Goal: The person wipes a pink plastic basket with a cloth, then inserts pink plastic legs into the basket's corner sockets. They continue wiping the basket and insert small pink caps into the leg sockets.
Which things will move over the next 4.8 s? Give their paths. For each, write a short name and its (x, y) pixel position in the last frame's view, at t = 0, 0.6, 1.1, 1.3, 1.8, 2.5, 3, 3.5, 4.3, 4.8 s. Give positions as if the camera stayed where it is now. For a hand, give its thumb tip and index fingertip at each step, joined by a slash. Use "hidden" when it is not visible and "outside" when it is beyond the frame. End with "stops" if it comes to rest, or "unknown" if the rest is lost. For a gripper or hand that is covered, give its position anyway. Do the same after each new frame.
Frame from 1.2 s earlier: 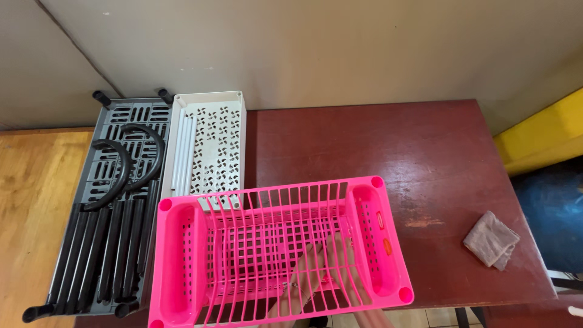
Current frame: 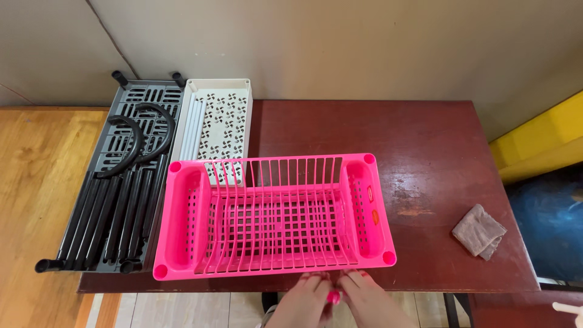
small pink cap: (333, 297) (302, 238) (286, 223) (248, 206) (173, 171) stops
small pink cap: hidden hidden (294, 242) (294, 242) (294, 242) (294, 242) (294, 242) (294, 242) (294, 242) (247, 253)
left hand: (328, 305)/(329, 285) (290, 254)/(292, 234) (222, 239)/(219, 214) (177, 214)/(161, 189) (182, 197)/(175, 169) (181, 195)/(174, 169) (180, 195)/(173, 170) (178, 193)/(173, 170) (177, 194)/(174, 172) (168, 225)/(181, 209)
right hand: (350, 300)/(338, 280) (315, 247)/(302, 232) (283, 232)/(280, 224) (246, 215)/(242, 203) (177, 178)/(169, 165) (177, 173)/(171, 164) (176, 175)/(172, 160) (175, 175)/(184, 164) (176, 179)/(188, 148) (283, 241)/(284, 229)

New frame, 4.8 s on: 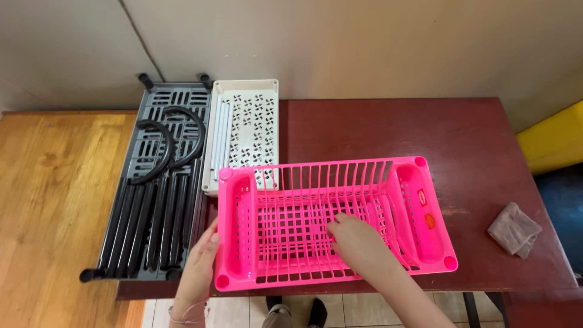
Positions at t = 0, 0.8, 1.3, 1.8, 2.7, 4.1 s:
small pink cap: (306, 258) (218, 285) (217, 284) (213, 285) hidden (207, 284)
left hand: (219, 233)/(226, 216) (204, 278)/(231, 241) (209, 290)/(234, 243) (202, 285)/(232, 243) (204, 274)/(232, 255) (202, 271)/(215, 240)
right hand: (336, 245)/(334, 233) (229, 298)/(225, 294) (236, 300)/(223, 290) (232, 297)/(221, 292) (217, 292)/(203, 286) (237, 285)/(248, 260)

